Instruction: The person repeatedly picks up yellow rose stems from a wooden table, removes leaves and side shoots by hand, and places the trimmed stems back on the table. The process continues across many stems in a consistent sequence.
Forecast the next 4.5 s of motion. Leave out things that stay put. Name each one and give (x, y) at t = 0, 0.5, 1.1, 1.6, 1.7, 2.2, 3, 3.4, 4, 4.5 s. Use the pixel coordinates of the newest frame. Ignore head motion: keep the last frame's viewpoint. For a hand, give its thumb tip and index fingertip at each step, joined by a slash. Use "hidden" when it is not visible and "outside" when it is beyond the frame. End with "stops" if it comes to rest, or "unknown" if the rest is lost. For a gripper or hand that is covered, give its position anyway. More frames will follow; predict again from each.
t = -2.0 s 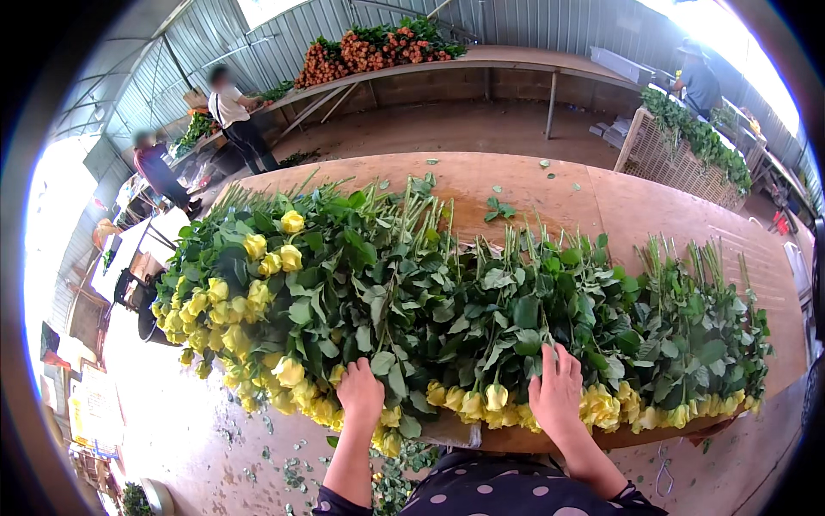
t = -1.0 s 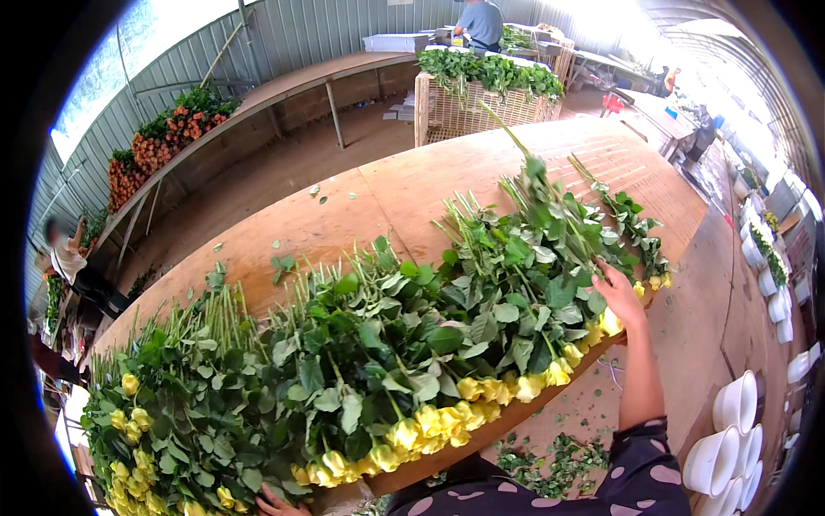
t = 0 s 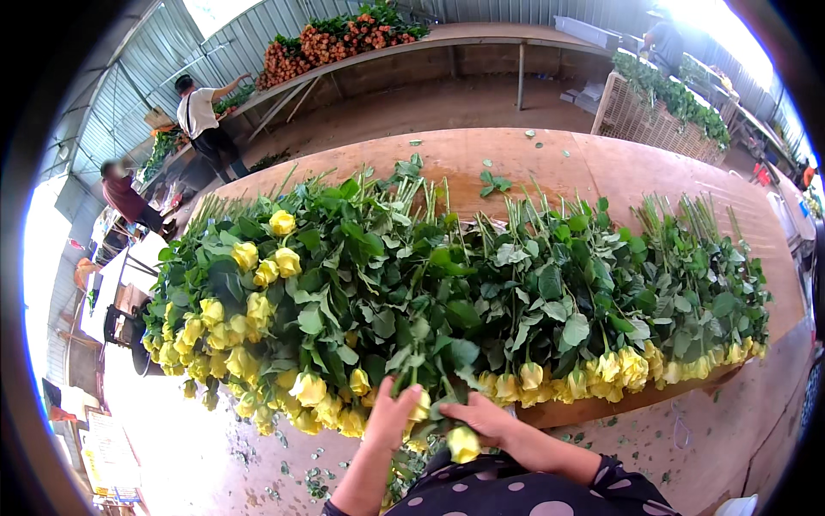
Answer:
yellow rose stem: (449, 372) (634, 251) (765, 292) (756, 293) (752, 283) hidden hidden hidden hidden hidden
yellow rose stem: (412, 351) (395, 311) hidden hidden hidden (539, 294) (696, 280) (691, 291) hidden hidden
yellow rose stem: hidden hidden hidden hidden hidden hidden hidden (420, 323) (391, 327) (488, 290)
left hand: (412, 383)/(406, 378) (405, 406)/(418, 385) (515, 375)/(509, 382) (503, 395)/(492, 389) (503, 399)/(489, 388) (549, 388)/(533, 371) (435, 376)/(427, 367) (414, 359)/(404, 354) (376, 353)/(387, 351) (439, 364)/(432, 357)
right hand: (447, 402)/(446, 385) (664, 374)/(653, 338) (765, 332)/(769, 317) (756, 339)/(762, 330) (759, 331)/(771, 319) (643, 344)/(626, 325) (699, 324)/(699, 307) (701, 310)/(708, 288) (448, 356)/(457, 324) (496, 310)/(478, 295)

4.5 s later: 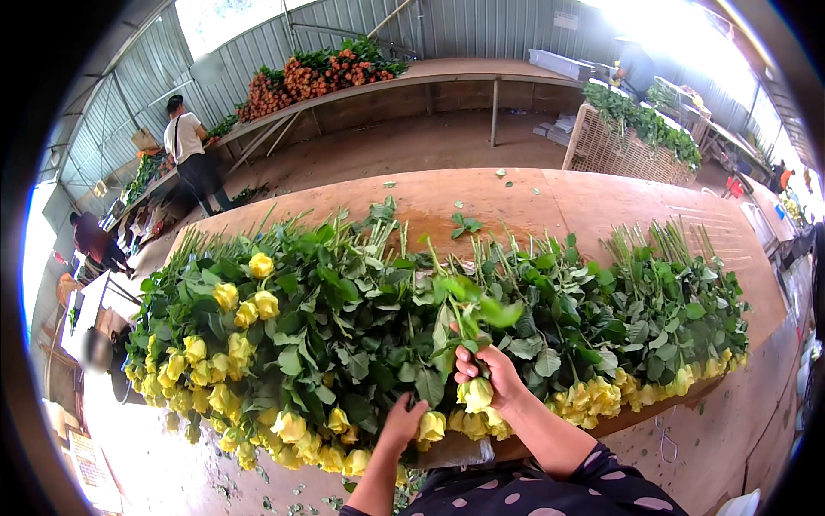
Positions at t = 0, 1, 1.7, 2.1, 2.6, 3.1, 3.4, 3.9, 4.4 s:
yellow rose stem: (469, 329) (656, 323) hidden hidden hidden hidden hidden hidden hidden
yellow rose stem: (425, 368) (430, 362) (464, 342) (675, 271) (710, 299) hidden hidden hidden hidden
yellow rose stem: hidden hidden hidden (430, 337) (434, 348) (518, 326) (535, 335) hidden hidden
yellow rose stem: hidden hidden hidden hidden hidden hidden (401, 371) (460, 325) (557, 326)
left hand: (423, 400)/(416, 392) (428, 408)/(412, 398) (430, 398)/(421, 382) (423, 406)/(421, 380) (427, 416)/(418, 405) (414, 415)/(404, 406) (422, 409)/(405, 398) (430, 419)/(408, 400) (404, 413)/(399, 403)
right hand: (477, 348)/(460, 334) (663, 366)/(663, 359) (475, 363)/(470, 351) (685, 331)/(685, 315) (719, 301)/(725, 289) (537, 377)/(529, 340) (534, 365)/(535, 336) (470, 358)/(464, 349) (498, 387)/(488, 365)

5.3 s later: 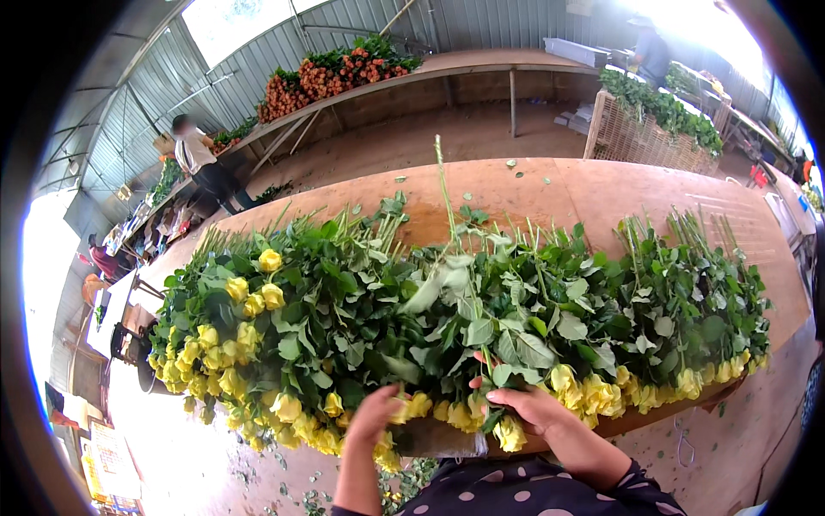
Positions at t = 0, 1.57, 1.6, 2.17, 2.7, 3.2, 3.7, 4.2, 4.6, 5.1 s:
yellow rose stem: (477, 316) (745, 308) (743, 306) hidden hidden hidden hidden hidden hidden hidden
yellow rose stem: hidden hidden hidden hidden hidden (365, 355) (426, 338) (477, 279) (671, 313) (674, 305)
yellow rose stem: hidden hidden hidden hidden hidden hidden (336, 360) (326, 322) (393, 300) (467, 308)
left hand: (396, 403)/(399, 384) (455, 420)/(434, 407) (456, 420)/(435, 407) (463, 418)/(454, 402) (369, 427)/(349, 404) (400, 422)/(383, 404) (335, 385)/(334, 374) (374, 419)/(377, 414) (421, 394)/(429, 395) (476, 379)/(483, 367)
right hand: (496, 396)/(483, 359) (748, 346)/(750, 342) (746, 349)/(748, 346) (759, 314)/(762, 309) (454, 381)/(441, 375) (383, 381)/(383, 386) (455, 396)/(446, 385) (502, 378)/(494, 363) (677, 353)/(675, 353) (570, 384)/(569, 361)

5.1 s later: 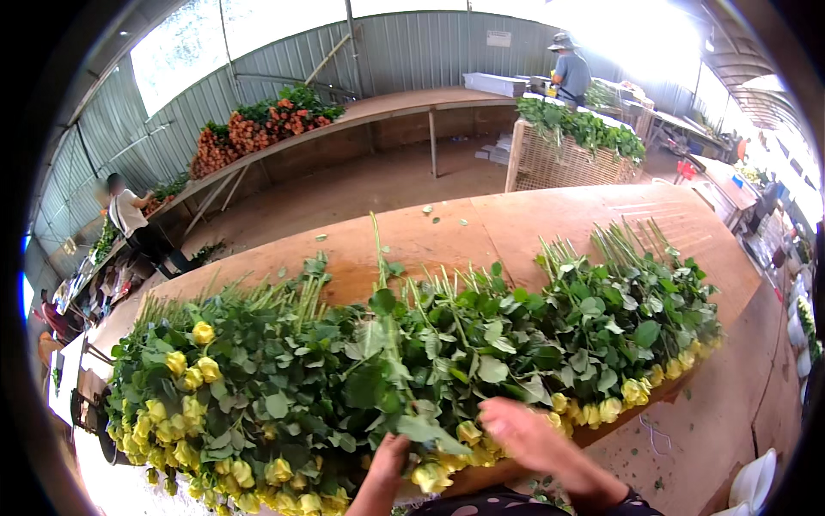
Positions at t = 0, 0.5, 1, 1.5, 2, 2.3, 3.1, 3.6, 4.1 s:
yellow rose stem: (393, 365) (611, 286) (692, 286) (691, 286) (675, 290) hidden hidden hidden hidden
left hand: (414, 430)/(420, 418) (349, 452)/(337, 439) (525, 432)/(521, 414) (568, 413)/(564, 397) (576, 418)/(573, 403) (622, 460)/(623, 445) outside (692, 499)/(689, 493) (704, 451)/(700, 448)
right hand: (504, 423)/(501, 401) (601, 388)/(615, 349) (680, 365)/(690, 339) (698, 322)/(698, 309) (675, 333)/(679, 317) (692, 388)/(704, 373) outside outside outside

